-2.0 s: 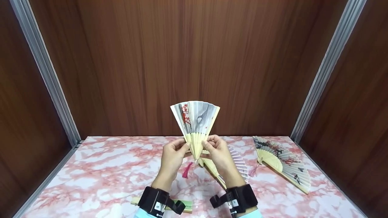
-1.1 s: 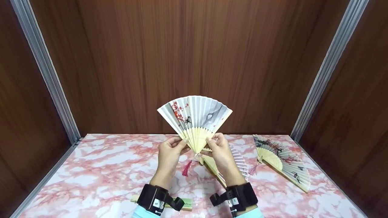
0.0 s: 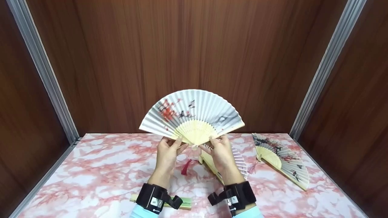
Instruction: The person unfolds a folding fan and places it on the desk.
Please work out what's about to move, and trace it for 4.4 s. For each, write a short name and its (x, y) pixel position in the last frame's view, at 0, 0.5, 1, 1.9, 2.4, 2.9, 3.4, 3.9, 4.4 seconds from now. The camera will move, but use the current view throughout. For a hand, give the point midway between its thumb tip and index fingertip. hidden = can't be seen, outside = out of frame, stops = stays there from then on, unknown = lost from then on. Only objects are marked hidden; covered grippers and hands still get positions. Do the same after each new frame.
white folding fan with red blossoms: (193, 116) (193, 115) (193, 114) (173, 107) (166, 117) (161, 131) (160, 144) (158, 158) (163, 158)
left hand: (183, 132) (181, 131) (191, 133) unknown
right hand: (214, 132) (216, 132) (215, 134) (197, 136) (200, 142) (183, 164) (180, 176) (176, 187) (177, 187)

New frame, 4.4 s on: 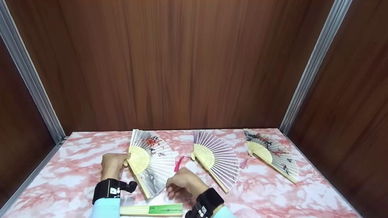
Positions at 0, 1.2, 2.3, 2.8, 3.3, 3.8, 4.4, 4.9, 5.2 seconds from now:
green folding fan: (150, 210) (150, 210) (151, 217) (167, 210) (182, 186) (184, 167) (180, 141) (189, 140) (190, 137)
left hand: (133, 156) (126, 151) (164, 175) (173, 177) (180, 181) (188, 160) (189, 137) stops
right hand: (169, 185) (175, 177) (173, 208) (185, 194) (198, 168) (199, 138) (189, 135) (193, 134) (194, 131)

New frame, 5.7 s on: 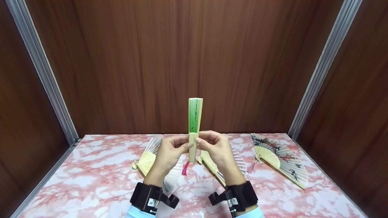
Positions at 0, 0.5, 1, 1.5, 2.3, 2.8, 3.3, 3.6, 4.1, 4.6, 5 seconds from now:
green folding fan: (194, 130) (194, 125) (194, 120) (190, 119) (186, 116) (187, 113) (188, 114) (190, 111) (183, 110) (154, 109) (148, 117)
left hand: (198, 138) (195, 138) (190, 135) (186, 135) (181, 130) (177, 128) (179, 130) (185, 129) (177, 129) (143, 122) (131, 123)
right hand: (199, 136) (201, 135) (205, 134) (207, 132) (212, 129) (214, 130) (216, 130) (217, 130) (207, 131) (197, 140) (176, 158)

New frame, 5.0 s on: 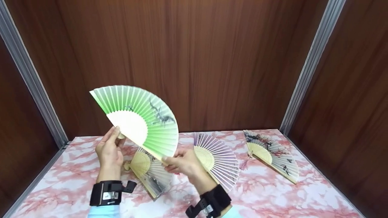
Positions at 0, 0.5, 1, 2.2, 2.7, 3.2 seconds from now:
green folding fan: (139, 117) (132, 132) (127, 140) hidden hidden (96, 170)
left hand: (121, 124) (112, 130) (105, 136) unknown
right hand: (168, 158) (149, 173) (145, 176) (174, 156) (126, 201) (102, 216)

